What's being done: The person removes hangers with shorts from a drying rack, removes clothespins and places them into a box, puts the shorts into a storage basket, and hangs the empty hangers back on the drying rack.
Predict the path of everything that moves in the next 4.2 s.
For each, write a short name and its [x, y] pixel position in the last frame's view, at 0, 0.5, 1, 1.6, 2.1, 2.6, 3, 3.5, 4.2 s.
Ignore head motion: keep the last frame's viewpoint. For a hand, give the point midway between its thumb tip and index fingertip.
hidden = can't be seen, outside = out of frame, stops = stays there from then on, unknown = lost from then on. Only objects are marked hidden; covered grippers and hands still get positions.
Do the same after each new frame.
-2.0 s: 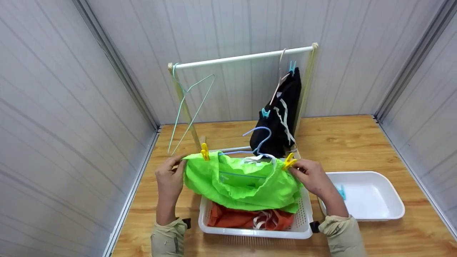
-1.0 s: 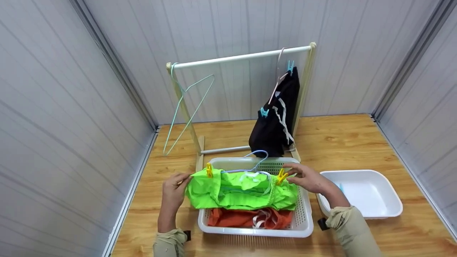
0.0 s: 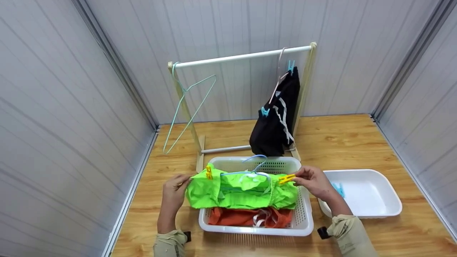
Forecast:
blue wire hanger: [252, 171] [251, 170] [252, 171] [252, 172] [253, 171] [256, 166] [261, 163] [295, 162] [302, 168]
yellow clothespin: [287, 179] [323, 172] [352, 181] [350, 185] [345, 189] stops
yellow clothespin: [208, 172] [209, 172] [209, 172] [209, 172] [209, 171] [212, 167] [219, 161] [249, 162] [256, 166]
left hand: [190, 176] [191, 176] [191, 176] [190, 176] [189, 176] [188, 173] [191, 168] [217, 164] [225, 167]
right hand: [292, 177] [322, 164] [349, 171] [347, 176] [347, 173] [330, 150] [300, 156] [253, 157] [259, 158]

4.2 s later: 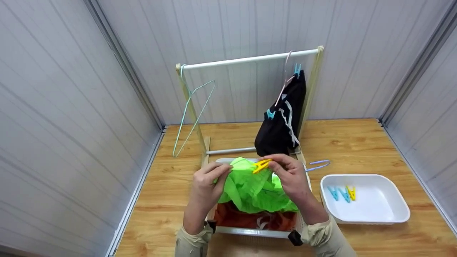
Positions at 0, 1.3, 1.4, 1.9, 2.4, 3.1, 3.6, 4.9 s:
neon green shorts: [251, 189] [252, 189] [252, 190] [250, 192] [249, 192] [249, 193] [246, 194] [247, 198]
blue wire hanger: [308, 170] [285, 173] [283, 174] [274, 172] [271, 172] [271, 171] [268, 172] [255, 176]
yellow clothespin: [261, 166] [357, 163] [360, 169] [362, 188] [360, 197] [368, 198] stops
left hand: [230, 168] [218, 170] [215, 171] [206, 172] [204, 174] [203, 173] [201, 175] [223, 182]
right hand: [264, 159] [355, 159] [358, 164] [362, 184] [360, 187] [349, 169] [286, 180] [271, 182]

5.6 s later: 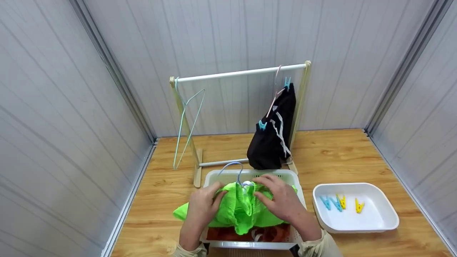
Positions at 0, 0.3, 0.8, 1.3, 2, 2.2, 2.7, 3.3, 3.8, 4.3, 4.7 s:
neon green shorts: [241, 207] [239, 207] [241, 204] [243, 202] [245, 208] [247, 208] [255, 206] [252, 209] stops
blue wire hanger: [240, 183] [234, 182] [230, 181] [230, 179] [234, 179] [240, 178] [263, 171] [263, 178] [265, 177] [268, 166] [263, 154]
left hand: [224, 190] [219, 189] [215, 188] [213, 185] [221, 185] [227, 183] [248, 174] [230, 185] [216, 200] [224, 206] [223, 200]
right hand: [250, 185] [254, 185] [273, 181] [286, 177] [286, 181] [294, 179] [325, 174] [322, 178] [327, 179] [335, 175] [328, 173]

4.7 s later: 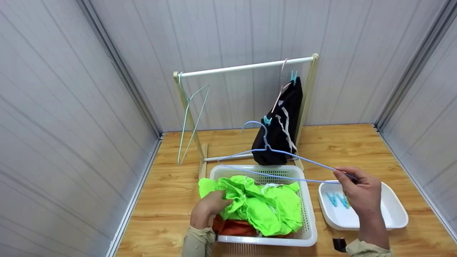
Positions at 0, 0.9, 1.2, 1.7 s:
blue wire hanger: [268, 151] [245, 109] [231, 91] [216, 94]
left hand: [227, 196] [217, 167] [218, 169] [222, 172]
right hand: [334, 170] [288, 146] [260, 128] [235, 130]

